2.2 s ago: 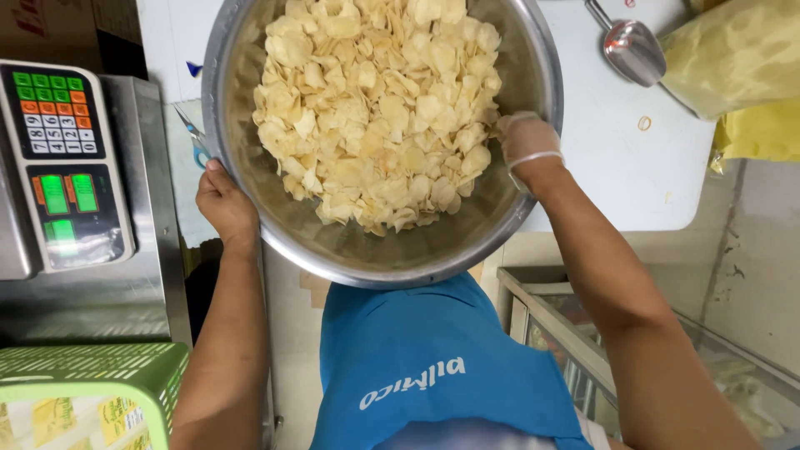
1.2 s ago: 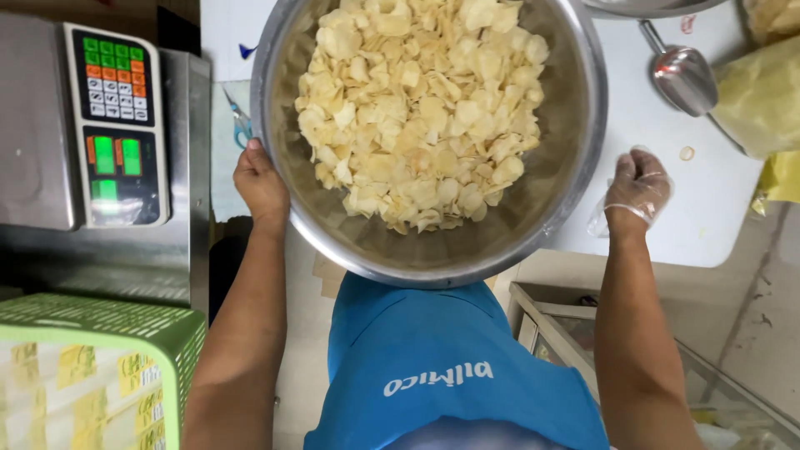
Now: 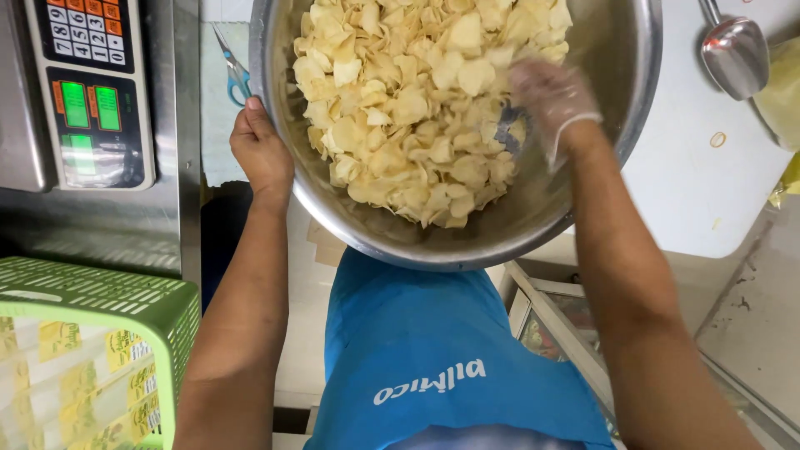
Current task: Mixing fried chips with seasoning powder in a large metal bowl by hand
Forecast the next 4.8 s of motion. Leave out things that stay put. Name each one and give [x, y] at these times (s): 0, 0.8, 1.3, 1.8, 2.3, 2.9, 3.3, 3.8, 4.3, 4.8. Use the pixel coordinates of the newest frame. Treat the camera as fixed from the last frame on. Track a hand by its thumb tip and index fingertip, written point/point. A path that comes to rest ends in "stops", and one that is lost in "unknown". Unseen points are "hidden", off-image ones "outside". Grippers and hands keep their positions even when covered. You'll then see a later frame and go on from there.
large stainless steel mixing bowl: [455, 72] [460, 59] [456, 66] [453, 63] [456, 69] [453, 68] [457, 73] [459, 76] [459, 77] [429, 105]
pile of fried chips: [419, 103] [406, 89] [415, 96] [404, 92] [407, 101] [403, 84] [432, 85] [450, 93] [452, 103] [424, 114]
left hand: [249, 104]/[272, 120] [246, 115]/[269, 141] [249, 112]/[271, 137] [250, 106]/[270, 133] [252, 109]/[273, 135] [256, 103]/[277, 126] [259, 107]/[280, 129] [257, 106]/[277, 130] [256, 106]/[275, 132] [233, 148]/[239, 159]
right hand: [501, 93]/[506, 80] [463, 102]/[451, 54] [505, 67]/[512, 56] [485, 58]/[491, 70] [437, 134]/[461, 147] [374, 66]/[397, 43] [426, 168]/[420, 139] [445, 175]/[463, 128] [593, 93]/[591, 92] [640, 86]/[629, 130]

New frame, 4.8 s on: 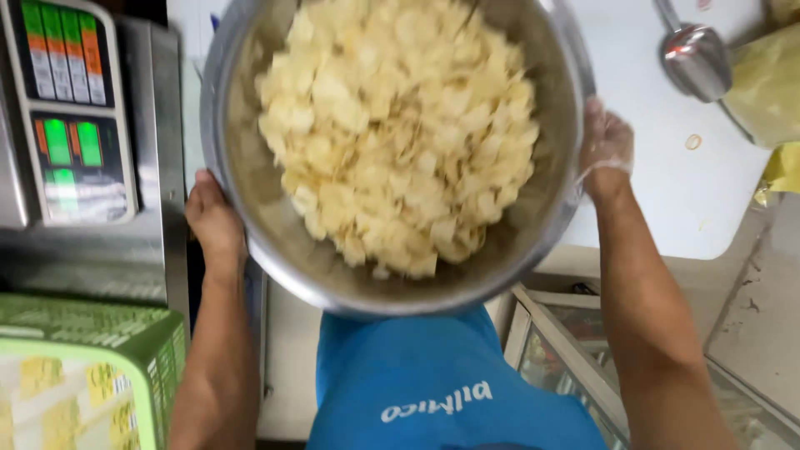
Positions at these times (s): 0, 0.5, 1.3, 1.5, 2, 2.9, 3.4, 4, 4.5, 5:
large stainless steel mixing bowl: [399, 122] [410, 128] [435, 98] [424, 116] [442, 158] [452, 132] [438, 114] [464, 78] [392, 155] outside
pile of fried chips: [398, 131] [391, 117] [438, 121] [404, 123] [419, 137] [422, 130] [412, 96] [449, 129] [406, 121] outside
left hand: [211, 172]/[217, 182] [175, 124]/[202, 157] outside/[142, 38] [158, 66]/[184, 109] [166, 78]/[178, 123] [196, 66]/[213, 102] [147, 65]/[163, 121] outside/[188, 32] [158, 118]/[171, 135] [95, 135]/[133, 172]
right hand: [602, 96]/[597, 138] [620, 117]/[616, 143] [669, 135]/[653, 150] [643, 145]/[647, 132] [671, 110]/[662, 115] [663, 135]/[659, 147] [679, 96]/[681, 99] [680, 124]/[667, 146] [611, 110]/[600, 137] outside/[776, 105]

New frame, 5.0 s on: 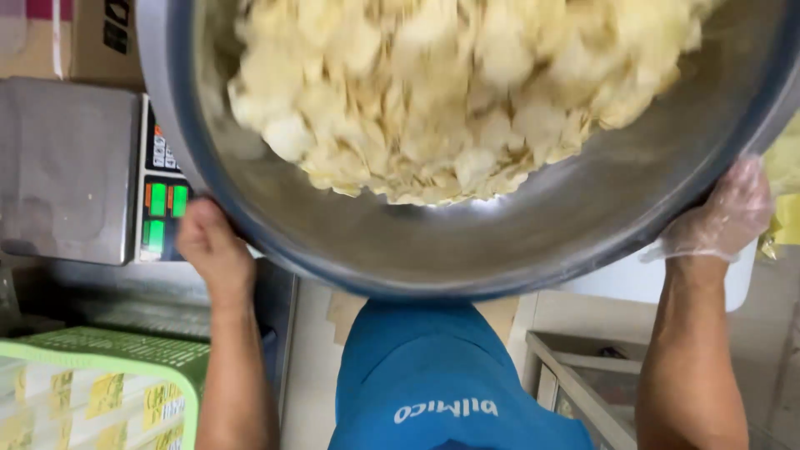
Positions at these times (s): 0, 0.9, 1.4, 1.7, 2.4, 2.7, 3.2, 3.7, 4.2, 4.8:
large stainless steel mixing bowl: [469, 56] [439, 209] [484, 60] [440, 152] [462, 157] [490, 42] [449, 147] [433, 140] stops
pile of fried chips: [450, 81] [410, 178] [484, 78] [442, 177] [445, 146] [486, 69] [445, 165] [437, 155] [431, 159] [433, 172]
left hand: [195, 193]/[212, 221] [248, 170]/[254, 197] [227, 166]/[245, 184] [246, 82]/[252, 116] [235, 131]/[245, 170] [227, 180]/[245, 201] [281, 136]/[294, 152] [315, 259]/[310, 256] [367, 335]/[367, 331] [362, 342]/[354, 348]
right hand: [739, 158]/[715, 162] [611, 187]/[613, 198] [709, 169]/[690, 199] [639, 166]/[622, 194] [684, 125]/[675, 154] [740, 164]/[713, 189] [606, 168]/[596, 186] [466, 213]/[467, 190] [416, 145]/[414, 113] [505, 157]/[503, 143]

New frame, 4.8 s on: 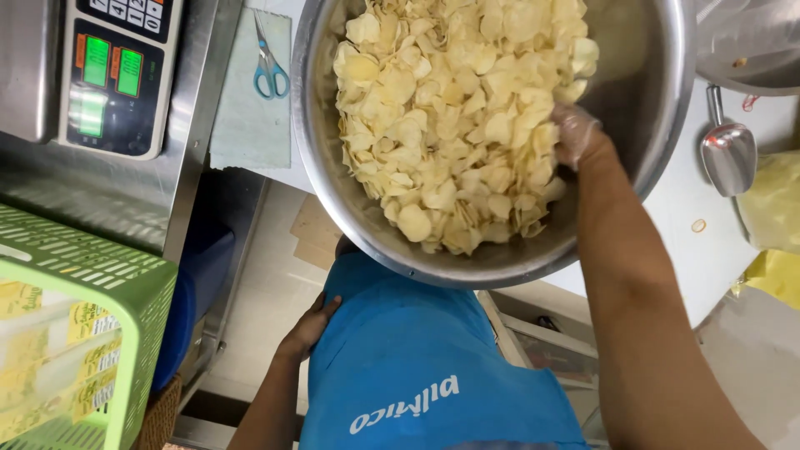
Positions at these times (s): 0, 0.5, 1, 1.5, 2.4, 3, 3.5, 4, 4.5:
pile of fried chips: [459, 119] [438, 124] [442, 122] [443, 126] [453, 117] [455, 118] [456, 125] [455, 111] [449, 112]
left hand: [340, 294]/[326, 291] [344, 294]/[340, 289] [351, 310]/[341, 310] [347, 296]/[336, 295] [348, 301]/[361, 305] [355, 302]/[357, 302] [368, 286]/[356, 279] [363, 287]/[352, 281] [359, 287]/[348, 285]
right hand: [547, 129]/[549, 110] [557, 95]/[559, 67] [510, 21]/[502, 16] [472, 192]/[460, 129] [439, 139]/[436, 79] [505, 155]/[518, 109] [454, 62]/[462, 57] [456, 161]/[443, 140] outside

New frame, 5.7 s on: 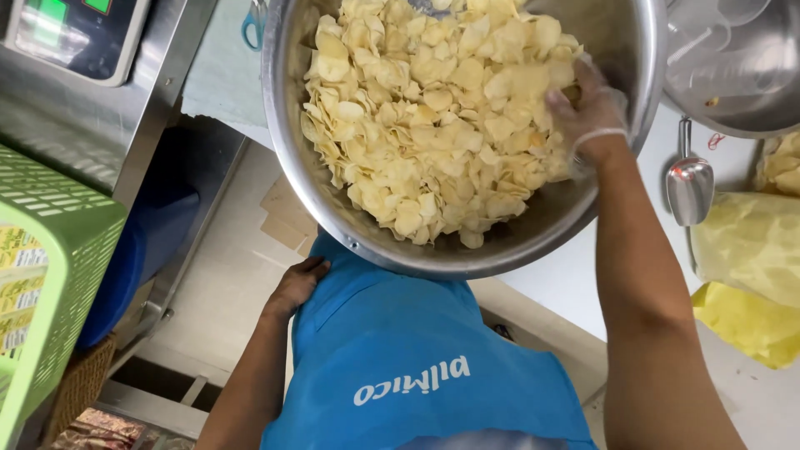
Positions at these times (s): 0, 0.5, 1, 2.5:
left hand: [330, 259]/[323, 256] [329, 261]/[317, 257] [328, 262]/[316, 258] [318, 263]/[307, 258]
right hand: [549, 94]/[569, 64] [462, 88]/[475, 60] [430, 155]/[390, 152] [710, 13]/[732, 16]

